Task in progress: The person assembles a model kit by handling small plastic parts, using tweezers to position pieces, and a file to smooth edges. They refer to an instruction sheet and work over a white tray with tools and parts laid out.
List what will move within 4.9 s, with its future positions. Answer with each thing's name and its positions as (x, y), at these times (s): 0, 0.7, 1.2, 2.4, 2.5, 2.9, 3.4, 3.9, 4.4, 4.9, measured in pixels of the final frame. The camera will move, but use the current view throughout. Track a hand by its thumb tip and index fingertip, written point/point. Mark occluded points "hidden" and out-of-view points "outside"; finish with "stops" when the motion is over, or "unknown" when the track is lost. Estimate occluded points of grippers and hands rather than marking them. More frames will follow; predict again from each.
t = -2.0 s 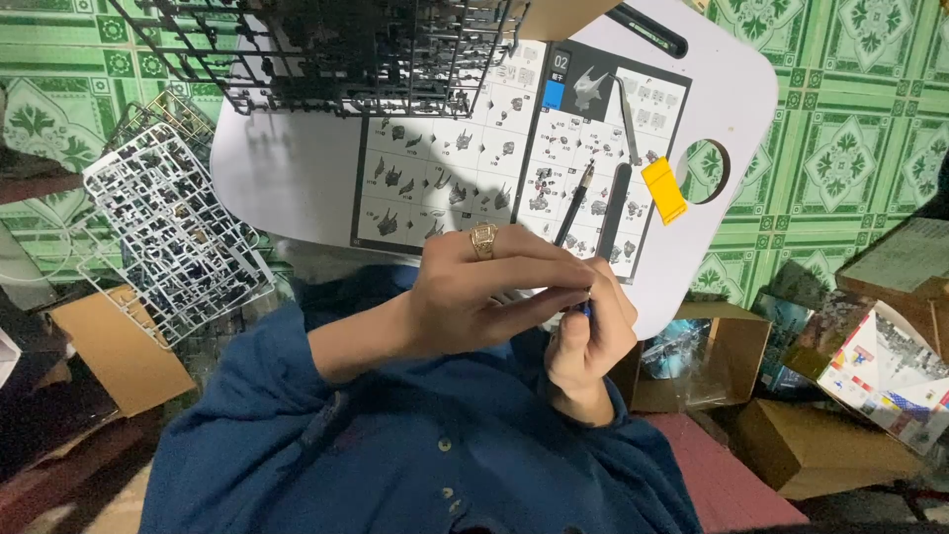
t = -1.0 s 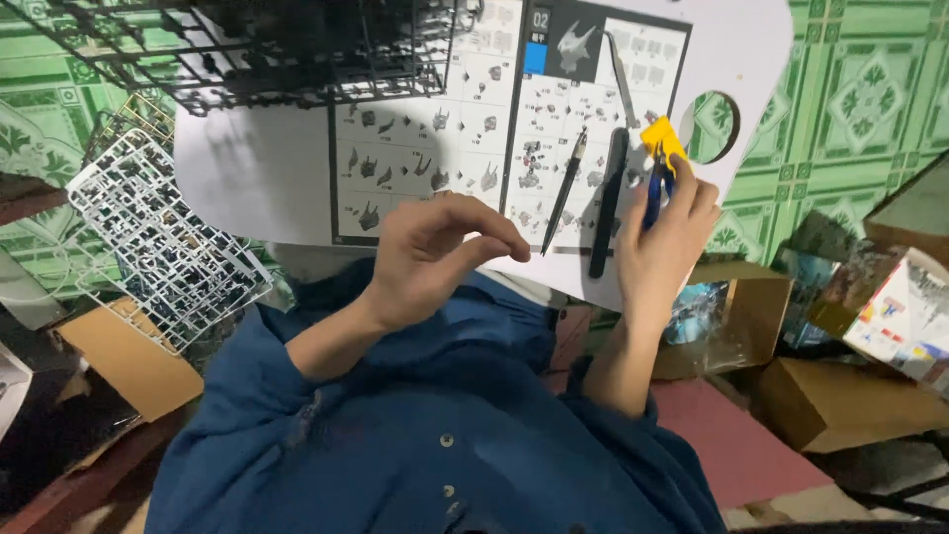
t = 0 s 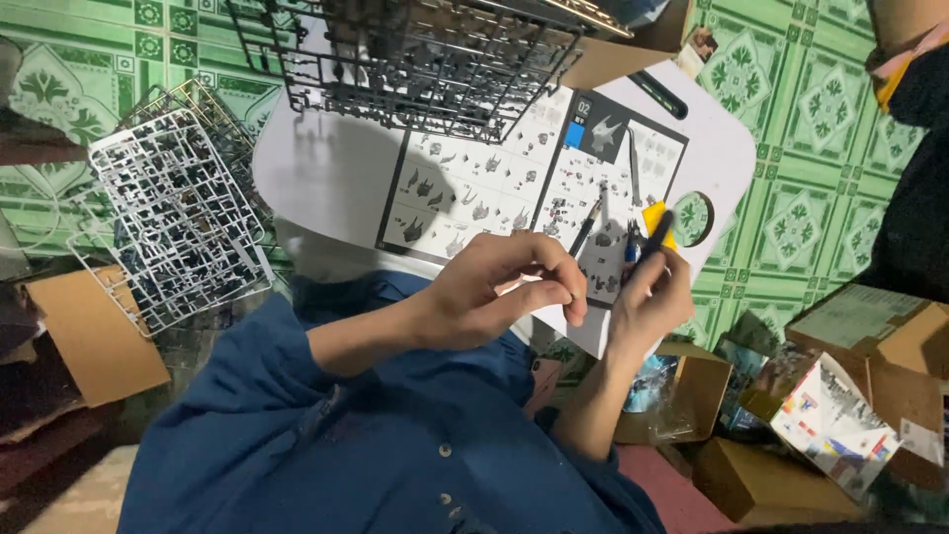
long thin gray file: (649, 246) (592, 304) (587, 299) (615, 263) (663, 236) (657, 187) (668, 142) stops
left hand: (563, 286)/(575, 300) (568, 287)/(575, 291) (566, 286)/(575, 289) (549, 261)/(558, 265) (553, 255)/(554, 253) (546, 228)/(544, 221) (544, 223)/(554, 216) (540, 217)/(552, 206) (545, 207)/(558, 196) (555, 208)/(563, 200)
right hand: (661, 256)/(657, 247) (592, 325)/(594, 294) (586, 328)/(589, 297) (582, 298)/(572, 285) (637, 279)/(632, 255) (639, 231)/(648, 211) (591, 195)/(579, 183) (595, 202)/(590, 200) (603, 204)/(596, 199) (594, 204)/(589, 202)

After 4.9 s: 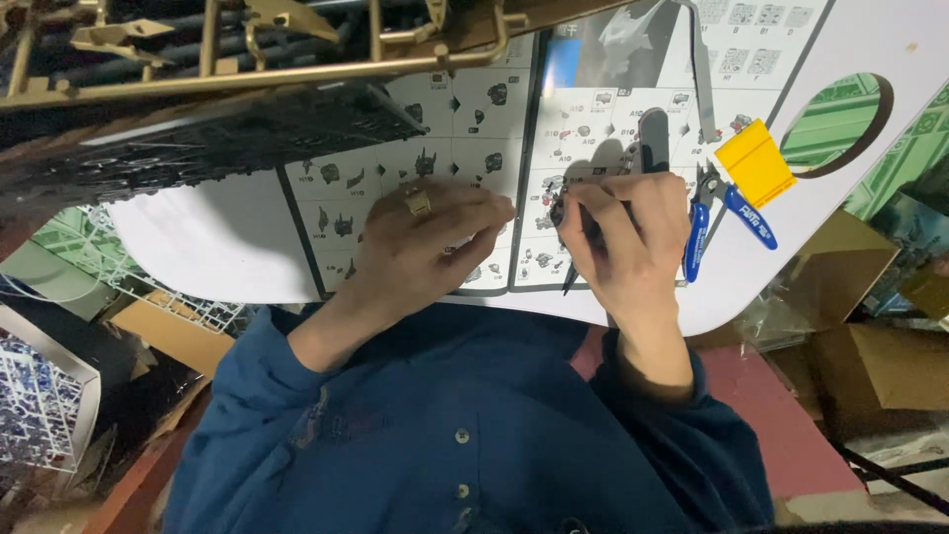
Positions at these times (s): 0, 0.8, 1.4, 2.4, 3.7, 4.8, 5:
tiny dark model part: hidden hidden (562, 262) (560, 276) (571, 314) hidden hidden
left hand: (506, 220)/(510, 214) (500, 255)/(509, 248) (545, 271)/(556, 251) (553, 287)/(557, 272) (559, 322)/(567, 320) (553, 390)/(570, 383) (549, 391)/(567, 383)
right hand: (573, 191)/(565, 191) (580, 231)/(576, 233) (569, 252)/(568, 256) (569, 261)/(567, 264) (576, 307)/(573, 300) (575, 362)/(576, 355) (569, 361)/(571, 354)

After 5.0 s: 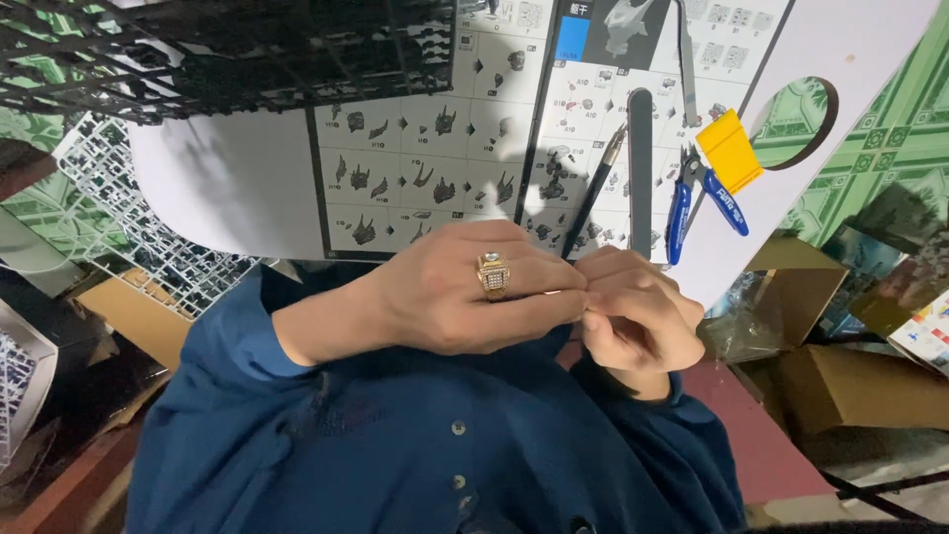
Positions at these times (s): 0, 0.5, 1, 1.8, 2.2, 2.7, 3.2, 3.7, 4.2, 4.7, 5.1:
tiny dark model part: hidden hidden hidden (617, 396) (571, 341) (531, 294) (531, 276) (523, 272) (558, 250) (588, 217) (589, 213)
left hand: (571, 308)/(587, 305) (561, 301)/(584, 300) (592, 335)/(608, 324) (608, 396)/(626, 407) (521, 344)/(527, 342) (523, 294)/(527, 289) (524, 282)/(529, 278) (519, 270)/(519, 273) (531, 215)/(542, 210) (563, 169)/(555, 162) (548, 153)/(569, 142)
right hand: (580, 304)/(582, 297) (583, 292)/(579, 289) (603, 330)/(613, 323) (618, 382)/(624, 385) (528, 324)/(537, 320) (535, 288)/(534, 283) (527, 275)/(536, 262) (521, 274)/(528, 265) (560, 245)/(569, 247) (588, 215)/(593, 220) (589, 209)/(592, 214)

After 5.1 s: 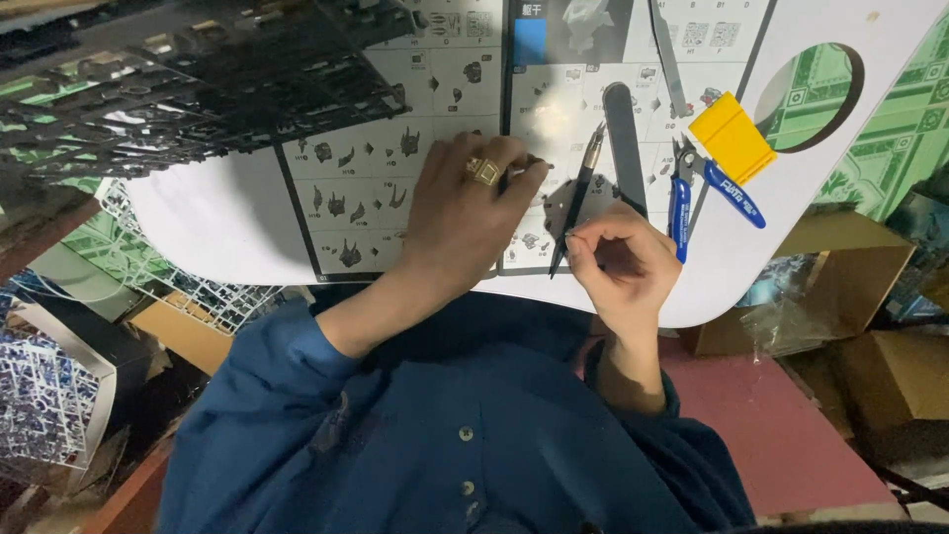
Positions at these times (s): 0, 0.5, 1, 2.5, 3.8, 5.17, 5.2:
tiny dark model part: (568, 234) (578, 237) (554, 280) (525, 295) (551, 314) hidden hidden
left hand: (523, 177)/(541, 166) (523, 213)/(532, 210) (536, 281)/(552, 275) (516, 309)/(533, 291) (526, 315)/(541, 313) (523, 316)/(535, 321) (522, 315)/(535, 321)
right hand: (567, 230)/(571, 235) (572, 232)/(581, 240) (561, 264)/(573, 271) (530, 283)/(530, 295) (554, 304)/(563, 299) (551, 318)/(551, 308) (552, 318)/(551, 308)

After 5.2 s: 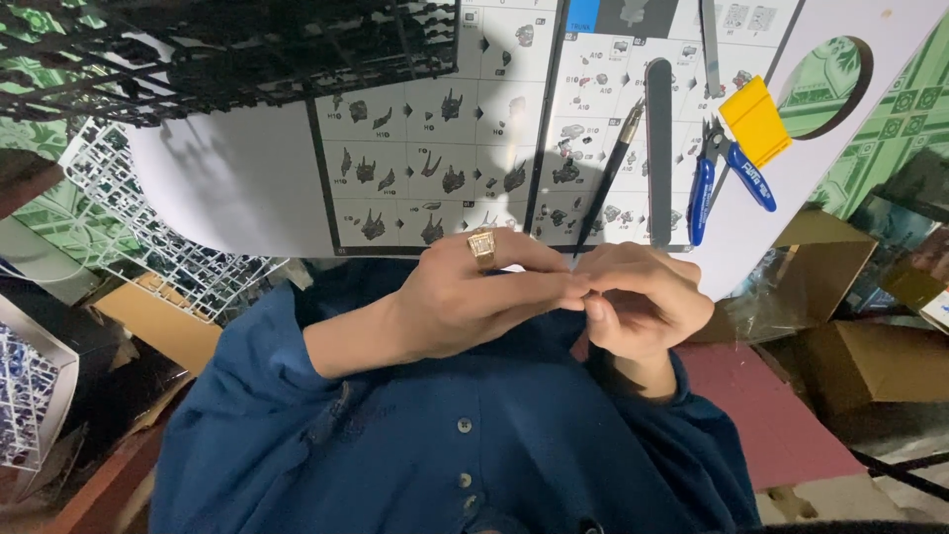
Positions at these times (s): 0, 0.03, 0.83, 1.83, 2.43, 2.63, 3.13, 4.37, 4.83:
long thin gray file: (660, 153) (660, 153) (660, 153) (654, 142) (674, 310) (626, 317) (583, 317) (593, 326) (602, 323)
tiny dark model part: hidden hidden hidden (560, 312) (558, 337) (554, 340) (544, 327) (550, 341) (551, 336)
left hand: (567, 286)/(582, 290) (566, 285)/(583, 291) (574, 283)/(588, 280) (550, 309)/(559, 311) (540, 334)/(547, 330) (538, 332)/(547, 328) (533, 322)/(543, 321) (536, 326)/(545, 336) (534, 319)/(545, 329)
right hand: (589, 291)/(585, 282) (590, 291)/(585, 282) (591, 285)/(582, 275) (687, 175)/(684, 144) (678, 357)/(648, 228) (612, 337)/(634, 273) (571, 335)/(576, 295) (582, 347)/(580, 312) (584, 340)/(584, 310)

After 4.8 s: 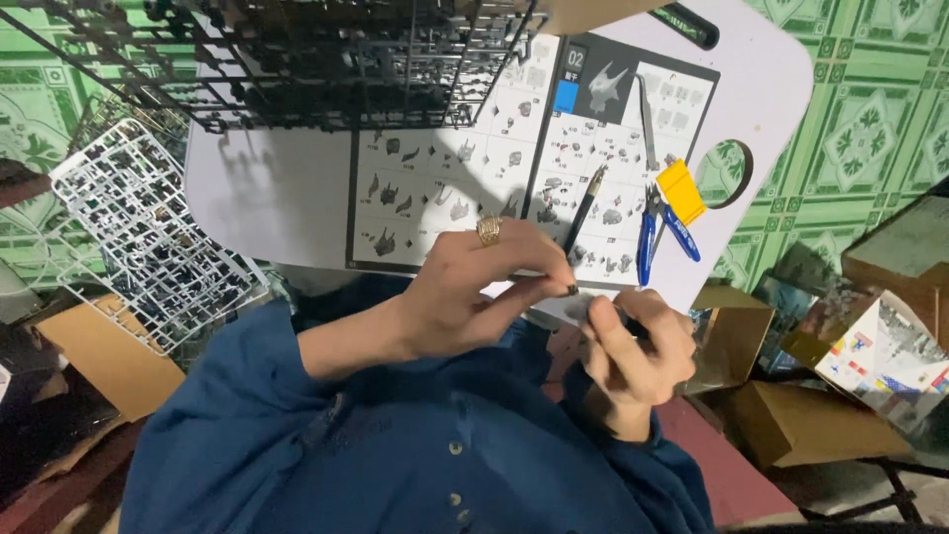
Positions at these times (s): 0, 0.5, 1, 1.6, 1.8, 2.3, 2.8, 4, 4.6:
long thin gray file: (593, 311) (585, 309) (637, 223) (628, 253) stops
thick dark sanding stick with white edge: hidden hidden hidden hidden hidden hidden hidden (561, 299) (593, 300)
tiny dark model part: (572, 289) (572, 292) (533, 251) (498, 229) (464, 246) hidden hidden hidden hidden
left hand: (559, 279)/(569, 282) (561, 286)/(571, 287) (528, 246)/(543, 246) (492, 233)/(498, 224) (456, 251)/(463, 245) (345, 200)/(350, 191) (386, 194)/(393, 181) (532, 286)/(558, 282) (573, 291)/(602, 292)
right hand: (583, 318)/(582, 296) (582, 321)/(577, 295) (635, 222)/(644, 198) (669, 155)/(675, 121) (635, 135)/(622, 108) (489, 113)/(517, 135) (484, 129)/(496, 119) (566, 321)/(550, 300) (588, 322)/(580, 297)

